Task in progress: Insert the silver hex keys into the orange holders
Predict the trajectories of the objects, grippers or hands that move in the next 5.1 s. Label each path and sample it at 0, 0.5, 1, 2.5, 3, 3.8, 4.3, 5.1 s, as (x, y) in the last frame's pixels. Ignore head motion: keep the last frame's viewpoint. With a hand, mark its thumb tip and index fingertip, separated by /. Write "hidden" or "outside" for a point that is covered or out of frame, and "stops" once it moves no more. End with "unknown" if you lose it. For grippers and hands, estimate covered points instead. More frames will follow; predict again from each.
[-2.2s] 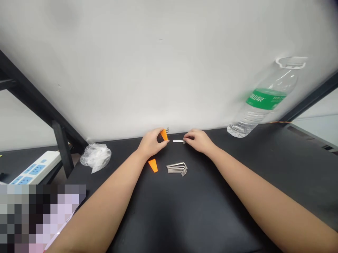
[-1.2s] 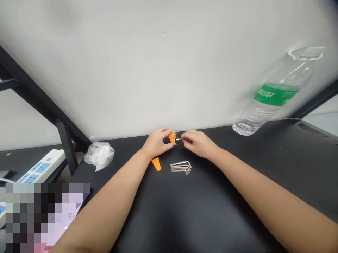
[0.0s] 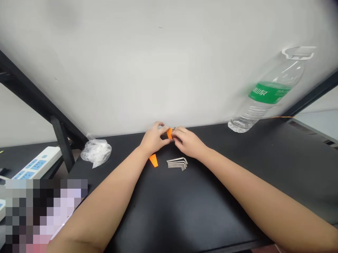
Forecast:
right hand: (176, 139)/(172, 140) (186, 136)/(185, 136) (188, 143)/(186, 142) (183, 137)/(181, 138) (182, 135)/(178, 137) (178, 139)/(173, 141) (181, 138)/(182, 138) (182, 136)/(179, 138)

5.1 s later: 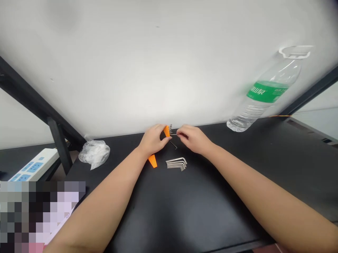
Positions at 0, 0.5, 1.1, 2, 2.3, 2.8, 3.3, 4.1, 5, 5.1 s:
tiny silver hex key: (174, 145) (174, 145) (174, 145) (174, 145) (174, 145) (177, 144) (172, 135) (171, 137) hidden hidden
left hand: (171, 137)/(170, 128) (171, 137)/(170, 128) (171, 137)/(170, 130) (172, 137)/(171, 129) (172, 137)/(172, 130) (167, 136)/(167, 127) (169, 136)/(168, 127) (171, 137)/(168, 132) (167, 139)/(164, 137) (168, 140)/(163, 138)
right hand: (181, 135)/(178, 138) (181, 134)/(177, 136) (181, 135)/(176, 137) (177, 134)/(172, 135) (176, 135)/(172, 136) (183, 146)/(183, 147) (179, 139)/(177, 140) (177, 136)/(172, 138) (177, 147)/(170, 141) (181, 153)/(178, 152)

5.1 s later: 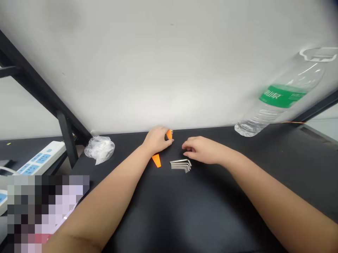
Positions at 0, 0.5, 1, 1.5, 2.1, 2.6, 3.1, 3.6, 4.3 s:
orange hex key holder: (157, 160) (157, 160) (157, 161) (164, 154) (171, 155) (173, 157) (171, 157) (166, 152) (166, 152)
largest silver hex key: (181, 160) (181, 160) (184, 156) (179, 151) (177, 151) (172, 154) (172, 152) hidden hidden
large silver hex key: hidden hidden (181, 163) (181, 163) (181, 163) (181, 163) (181, 163) (180, 160) (177, 149)
left hand: (173, 140)/(168, 138) (174, 136)/(170, 128) (162, 172)/(155, 158) (168, 162)/(163, 154) (174, 162)/(173, 153) (177, 166)/(178, 153) (174, 165)/(176, 155) (170, 160)/(169, 151) (172, 159)/(170, 151)
right hand: (186, 154)/(183, 153) (186, 162)/(185, 161) (193, 161)/(193, 160) (187, 149)/(183, 151) (184, 152)/(177, 154) (181, 152)/(174, 154) (182, 153)/(173, 153) (191, 165)/(190, 163) (187, 150)/(183, 152)

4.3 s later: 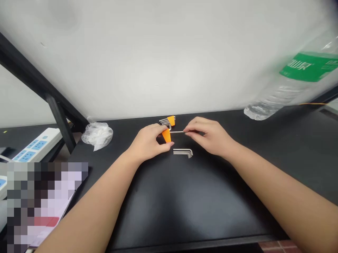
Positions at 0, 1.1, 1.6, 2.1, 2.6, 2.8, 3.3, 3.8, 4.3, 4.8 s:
medium silver hex key: (183, 149) (183, 149) (183, 145) (178, 133) (179, 135) (179, 133) (180, 135) (176, 139) hidden hidden
left hand: (172, 144)/(170, 135) (174, 144)/(171, 139) (171, 142)/(169, 135) (173, 142)/(171, 134) (175, 144)/(172, 136) (174, 144)/(172, 135) (175, 146)/(172, 139) (176, 147)/(171, 142) (174, 144)/(170, 138) (173, 144)/(170, 138)
right hand: (190, 133)/(184, 135) (185, 141)/(182, 142) (193, 151)/(193, 149) (187, 135)/(180, 136) (187, 135)/(180, 137) (189, 134)/(182, 137) (190, 134)/(183, 137) (184, 137)/(181, 140) (195, 149)/(192, 151) (196, 150)/(198, 151)

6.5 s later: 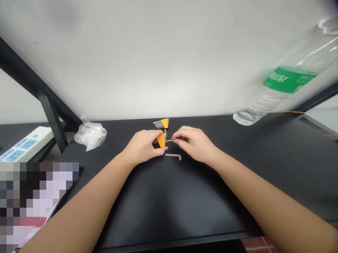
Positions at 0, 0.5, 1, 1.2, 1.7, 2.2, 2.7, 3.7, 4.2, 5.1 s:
small silver hex key: (173, 155) (173, 155) (173, 155) (172, 153) (172, 142) (170, 140) (171, 140) hidden hidden hidden
thin silver hex key: hidden hidden hidden (173, 154) (173, 154) (173, 154) (173, 154) (173, 154) (173, 154) (171, 142)
right hand: (178, 139)/(174, 142) (173, 142)/(172, 145) (183, 152)/(180, 154) (183, 151)/(181, 155) (184, 147)/(183, 149) (179, 143)/(179, 147) (182, 142)/(179, 146) (180, 152)/(177, 155) (184, 153)/(183, 157) (182, 145)/(181, 148)

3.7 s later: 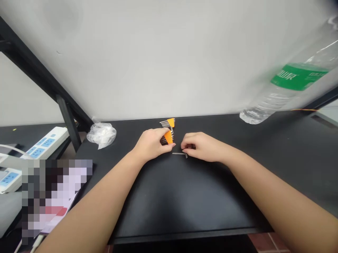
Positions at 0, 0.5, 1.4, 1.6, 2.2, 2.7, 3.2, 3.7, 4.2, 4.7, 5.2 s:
orange hex key holder: (168, 138) (170, 138) (169, 139) (170, 140) (170, 142) (168, 138) (167, 136) (169, 138) (169, 137) (168, 134) (163, 131)
thin silver hex key: (180, 153) (180, 153) (178, 141) (178, 144) (177, 145) (174, 141) hidden hidden hidden hidden hidden
tiny silver hex key: (180, 154) (180, 154) (180, 154) (180, 154) (180, 154) (180, 154) (176, 152) (179, 142) (177, 142) (175, 137) hidden
left hand: (173, 145)/(169, 140) (174, 146)/(171, 138) (174, 146)/(170, 139) (174, 147)/(169, 142) (175, 149)/(168, 144) (173, 145)/(169, 140) (171, 144)/(171, 136) (172, 145)/(172, 135) (174, 145)/(172, 135) (173, 142)/(171, 130) (167, 137)/(166, 126)
right hand: (187, 151)/(184, 154) (191, 153)/(190, 156) (189, 144)/(188, 147) (188, 144)/(188, 148) (184, 143)/(180, 148) (180, 142)/(179, 145) (181, 156)/(182, 156) (189, 146)/(189, 149) (189, 144)/(187, 148) (179, 137)/(179, 140) (176, 149)/(165, 132)

